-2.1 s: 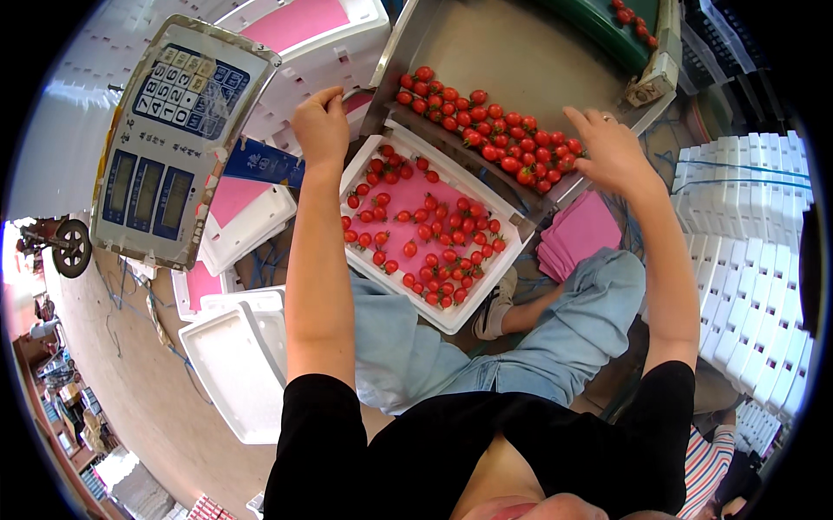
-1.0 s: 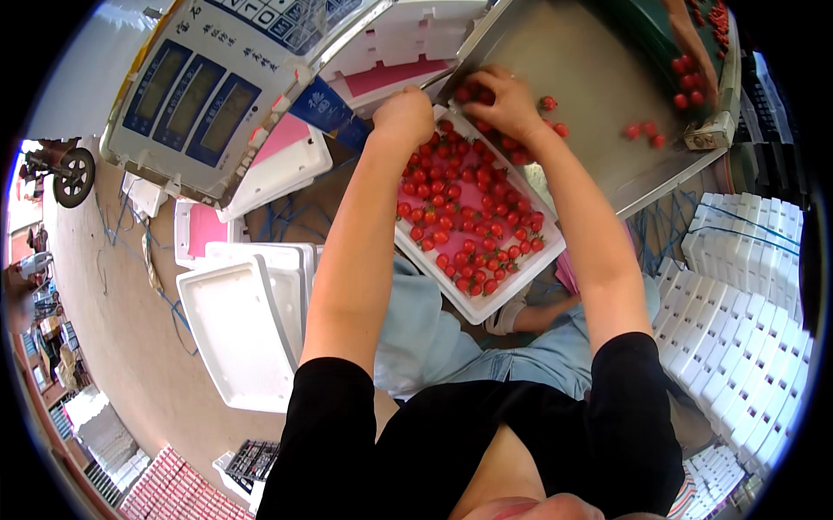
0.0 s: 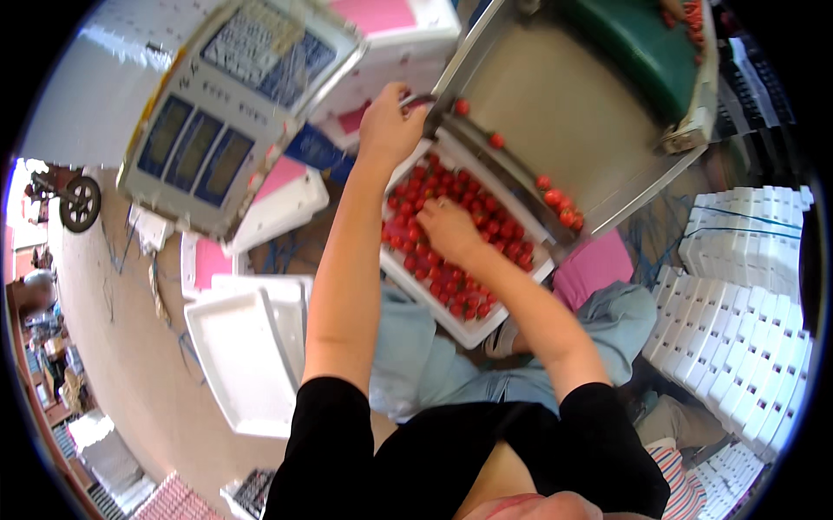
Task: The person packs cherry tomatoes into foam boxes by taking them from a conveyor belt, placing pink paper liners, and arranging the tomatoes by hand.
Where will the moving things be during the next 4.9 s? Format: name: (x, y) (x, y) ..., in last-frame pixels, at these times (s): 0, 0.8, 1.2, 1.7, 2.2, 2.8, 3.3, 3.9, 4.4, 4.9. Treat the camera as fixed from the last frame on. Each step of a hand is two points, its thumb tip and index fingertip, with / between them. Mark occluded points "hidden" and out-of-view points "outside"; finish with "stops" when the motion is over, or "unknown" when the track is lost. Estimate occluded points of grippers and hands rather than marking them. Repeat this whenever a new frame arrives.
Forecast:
left hand: (414, 112)/(397, 90) (425, 133)/(426, 112) (435, 133)/(439, 115) (428, 144)/(432, 124) (427, 147)/(431, 127) (442, 151)/(445, 130) (442, 198)/(449, 169) (419, 216)/(418, 183) (419, 213)/(419, 180) (397, 200)/(395, 170)
right hand: (425, 229)/(420, 224) (529, 318)/(527, 310) (625, 211)/(627, 201) (617, 278)/(621, 266) (617, 275)/(621, 263) (616, 285)/(618, 272) (622, 302)/(622, 295) (606, 280)/(605, 272) stops

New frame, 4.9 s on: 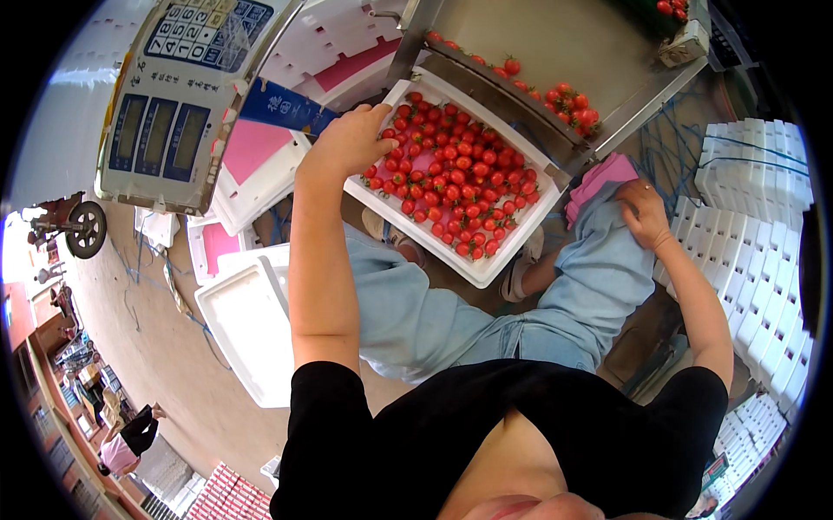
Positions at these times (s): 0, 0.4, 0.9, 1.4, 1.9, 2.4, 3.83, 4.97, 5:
single cherry tomato: hidden hidden hidden hidden hidden hidden hidden (643, 175) (653, 156)
left hand: (393, 140)/(388, 110) (401, 135)/(393, 99) (389, 133)/(380, 100) (383, 131)/(373, 97) (390, 127)/(384, 95) (396, 122)/(390, 90) (392, 50)/(375, 27) (410, 46)/(373, 8) (411, 42)/(373, 4)
right hand: (626, 206)/(623, 199) (484, 211)/(480, 177) (437, 224)/(421, 198) (475, 212)/(471, 195) (436, 208)/(432, 173) (478, 243)/(482, 206) (461, 156)/(451, 140) (643, 173)/(641, 171) (653, 158)/(654, 155)

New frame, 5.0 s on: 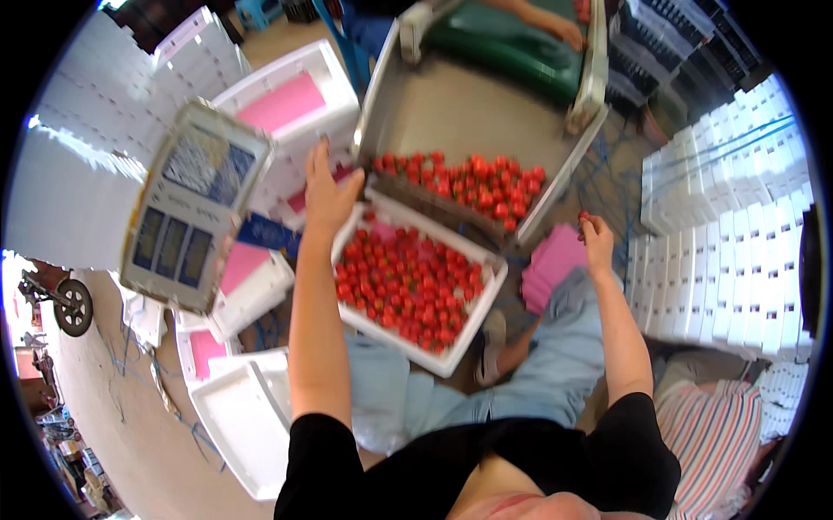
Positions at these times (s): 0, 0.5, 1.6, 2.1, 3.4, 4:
metal chute gate with lever handle: (437, 209) (437, 209) (428, 221) (421, 224) (426, 221) (432, 219)
second bunch of cherry tomatoes: (475, 182) (475, 182) (449, 192) (400, 189) (432, 214) hidden
left hand: (359, 172)/(327, 140) (329, 162)/(325, 153) (321, 204)/(322, 203) (325, 210)/(326, 209) (336, 211)/(336, 210) (346, 212)/(334, 211)
right hand: (582, 220)/(584, 216) (548, 189)/(548, 158) (508, 221)/(489, 174) (408, 191)/(413, 180) (435, 190)/(441, 189) (385, 196)/(393, 189)

